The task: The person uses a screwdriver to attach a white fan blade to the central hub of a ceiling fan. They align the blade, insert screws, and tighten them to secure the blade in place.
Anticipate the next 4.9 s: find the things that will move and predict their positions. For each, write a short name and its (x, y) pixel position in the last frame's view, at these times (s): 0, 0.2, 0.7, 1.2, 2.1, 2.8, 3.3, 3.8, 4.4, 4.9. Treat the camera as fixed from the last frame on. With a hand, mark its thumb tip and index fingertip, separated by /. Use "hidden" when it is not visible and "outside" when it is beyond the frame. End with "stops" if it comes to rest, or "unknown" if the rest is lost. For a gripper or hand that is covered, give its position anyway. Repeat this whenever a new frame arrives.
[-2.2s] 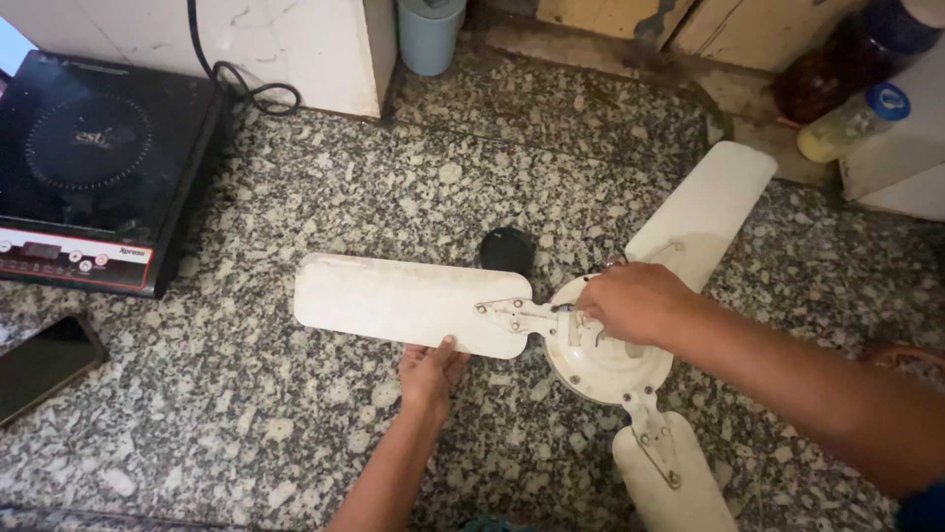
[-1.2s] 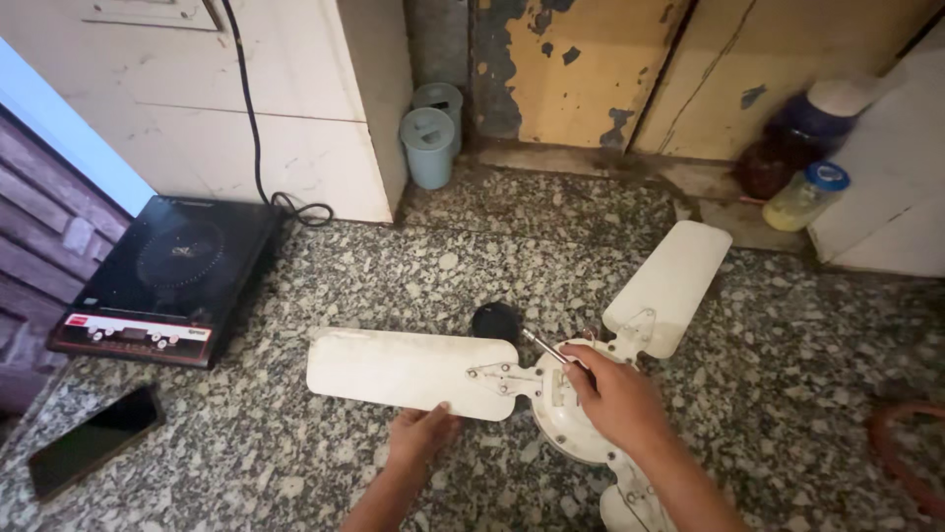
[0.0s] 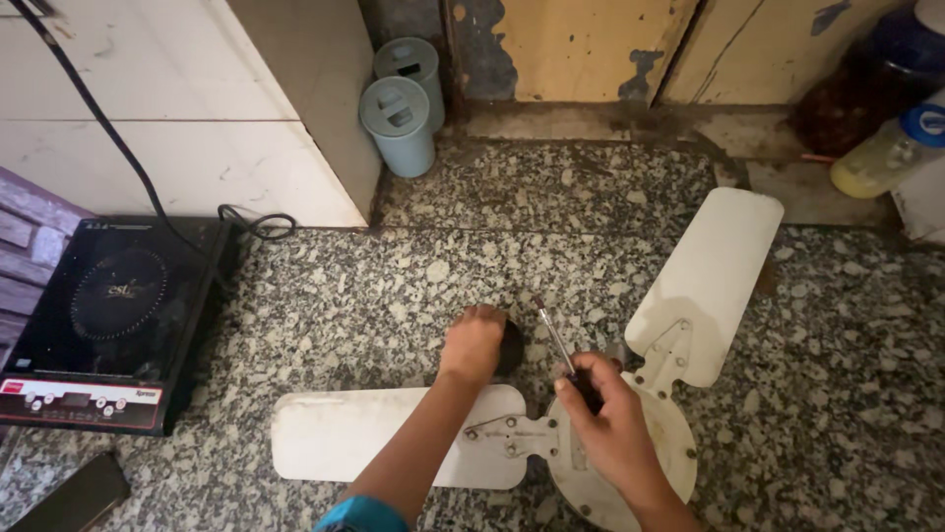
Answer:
black-handled screwdriver: (571, 366) (577, 370) (582, 376) (598, 412) (599, 479) (604, 491) (604, 503) (608, 505) (603, 489) (602, 485)
white fan blade: (402, 436) (402, 436) (402, 436) (402, 436) (397, 461) (405, 442) (407, 431) (405, 443) (400, 456) (400, 462)
left hand: (490, 333)/(498, 322) (488, 332)/(493, 326) (487, 331)/(490, 327) (568, 440)/(575, 413) (451, 470)/(451, 451) (453, 458)/(454, 445) (451, 450)/(453, 437) (449, 462)/(450, 452) (453, 471)/(453, 456) (453, 475)/(457, 467)
right hand: (559, 383)/(565, 373) (562, 386)/(567, 377) (567, 394)/(573, 383) (573, 420)/(573, 416) (577, 499)/(580, 488) (586, 514)/(587, 506) (585, 522)/(589, 513) (586, 522)/(594, 519) (584, 512)/(590, 503) (584, 508)/(588, 499)

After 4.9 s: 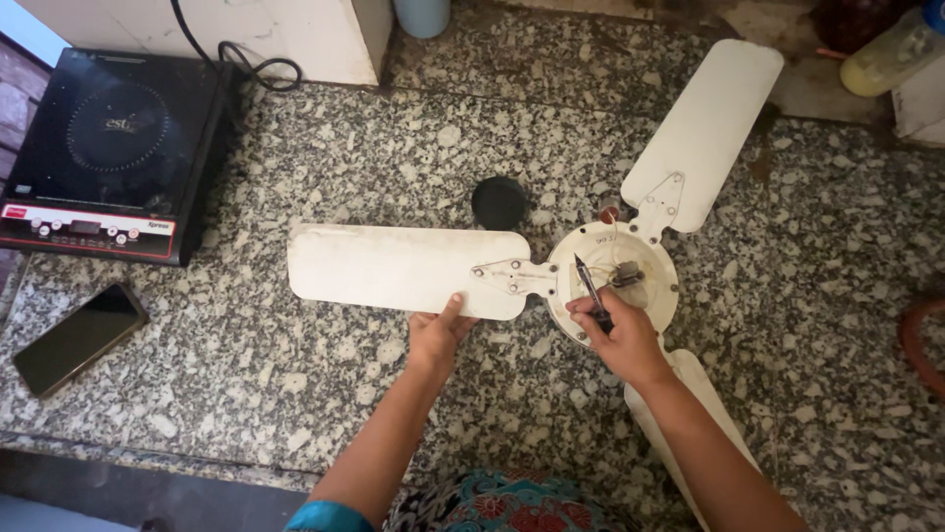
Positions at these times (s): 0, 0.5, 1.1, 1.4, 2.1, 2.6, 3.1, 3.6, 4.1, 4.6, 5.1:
black-handled screwdriver: (595, 297) (592, 290) (543, 274) (545, 271) (572, 256) (596, 295) (588, 294) (586, 295) (577, 291) stops
left hand: (457, 296)/(459, 292) (456, 297)/(457, 292) (453, 298)/(458, 292) (456, 299)/(459, 293) (457, 299)/(459, 294) (459, 298)/(460, 293) (458, 297)/(460, 294) (459, 297)/(461, 295) (459, 297)/(462, 295) (497, 341)/(483, 340) (542, 304)/(546, 298)
right hand: (577, 315)/(581, 309) (572, 313)/(574, 302) (556, 293)/(553, 289) (554, 293)/(549, 289) (571, 277)/(564, 242) (639, 300)/(600, 289) (632, 307)/(593, 290) (634, 308)/(589, 290) (621, 300)/(583, 290) stops

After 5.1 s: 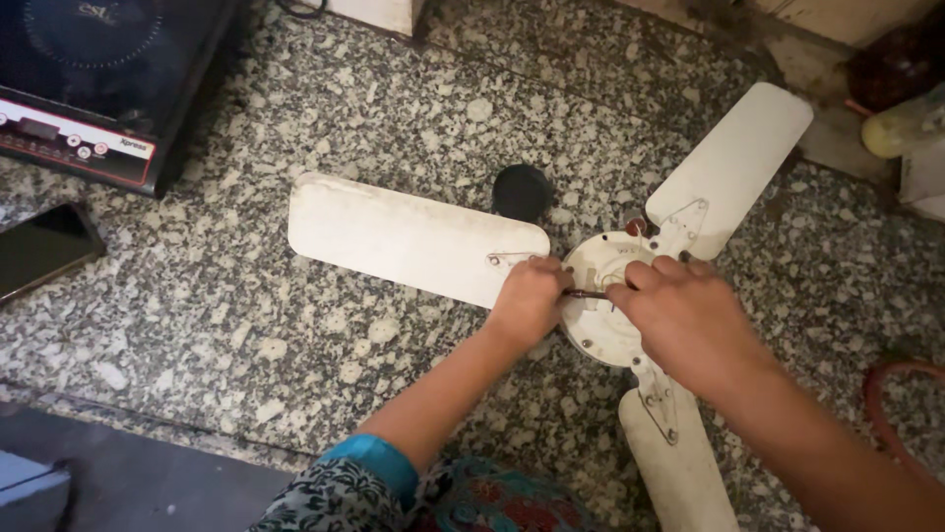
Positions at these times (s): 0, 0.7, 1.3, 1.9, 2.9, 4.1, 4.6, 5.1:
black-handled screwdriver: (610, 296) (613, 296) (605, 297) (605, 299) (610, 294) (617, 298) (639, 302) (620, 297)
right hand: (653, 314)/(618, 300) (663, 317)/(622, 297) (650, 311)/(619, 297) (639, 306)/(617, 283) (613, 311)/(633, 291) (631, 320)/(643, 297) (651, 322)/(665, 301) (635, 320)/(638, 297)

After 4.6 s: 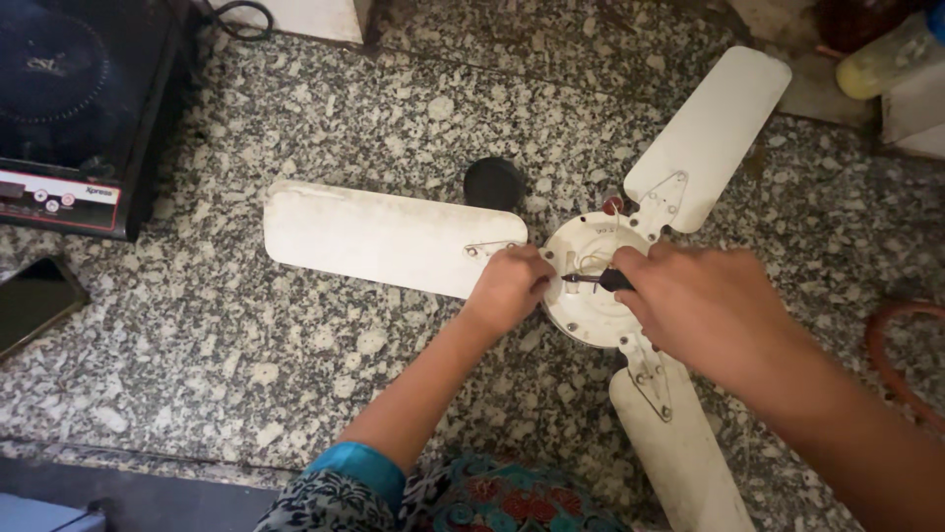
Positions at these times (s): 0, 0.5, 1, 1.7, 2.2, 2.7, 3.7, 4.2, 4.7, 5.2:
black-handled screwdriver: (610, 279) (590, 277) (588, 279) (581, 279) (589, 280) (589, 276) (598, 280) (607, 272) (645, 271) (653, 282)
right hand: (623, 298)/(635, 275) (607, 298)/(608, 273) (608, 302)/(610, 280) (574, 296)/(605, 288) (599, 294)/(620, 282) (601, 296)/(612, 278) (615, 304)/(615, 277) (624, 297)/(624, 266) (667, 295)/(677, 264) (669, 303)/(683, 277)

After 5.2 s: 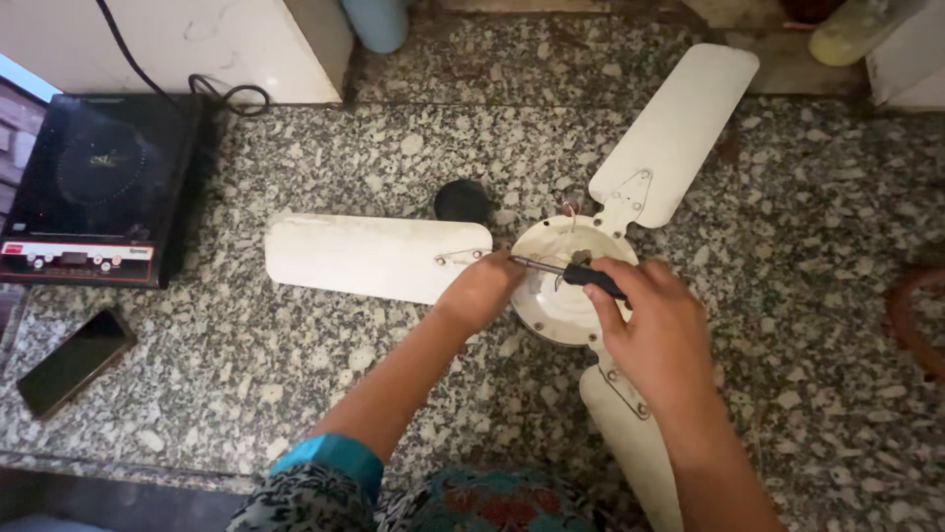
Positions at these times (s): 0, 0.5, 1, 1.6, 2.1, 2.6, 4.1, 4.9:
black-handled screwdriver: (573, 273) (582, 269) (583, 268) (585, 271) (567, 276) (544, 273) (519, 264) (530, 262)
white fan blade: (381, 259) (381, 258) (388, 250) (388, 249) (382, 247) (372, 242) (342, 244) (339, 252)
left hand: (506, 286)/(519, 278) (510, 276)/(509, 269) (500, 277)/(508, 273) (503, 280)/(508, 272) (505, 282)/(510, 275) (511, 287)/(511, 277) (527, 287)/(522, 260) (527, 285)/(529, 264)
right hand: (590, 290)/(600, 266) (601, 286)/(609, 260) (604, 286)/(612, 260) (605, 288)/(611, 261) (583, 292)/(583, 265) (560, 288)/(555, 262) (510, 291)/(514, 247) (521, 281)/(531, 250)

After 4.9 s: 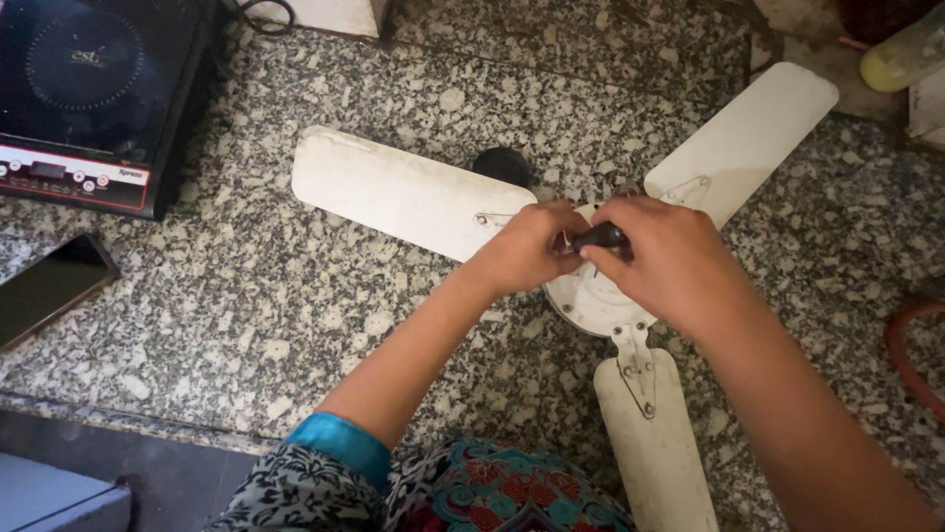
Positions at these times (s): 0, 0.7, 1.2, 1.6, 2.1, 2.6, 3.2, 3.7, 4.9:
black-handled screwdriver: (594, 238) (563, 220) (388, 257) (391, 250) (392, 249) (392, 251) (390, 250) (518, 285) (583, 264)
white fan blade: (415, 198) (431, 192) (411, 187) (401, 188) (397, 188) (396, 189) (393, 187) (393, 181) (401, 195)
small metal screw: hidden (558, 258) (550, 250) (548, 255) hidden hidden (545, 254) (525, 237) (533, 254)
left hand: (581, 261)/(586, 240) (542, 241)/(558, 203) (424, 257)/(412, 253) (431, 250)/(425, 253) (431, 251)/(426, 254) (431, 251)/(427, 253) (431, 251)/(424, 254) (522, 304)/(505, 285) (544, 275)/(544, 251)
right hand: (590, 256)/(604, 225) (628, 230)/(623, 202) (555, 260)/(554, 249) (546, 262)/(555, 254) (552, 263)/(557, 257) (545, 261)/(557, 259) (550, 262)/(553, 241) (537, 291)/(545, 231) (607, 284)/(597, 258)

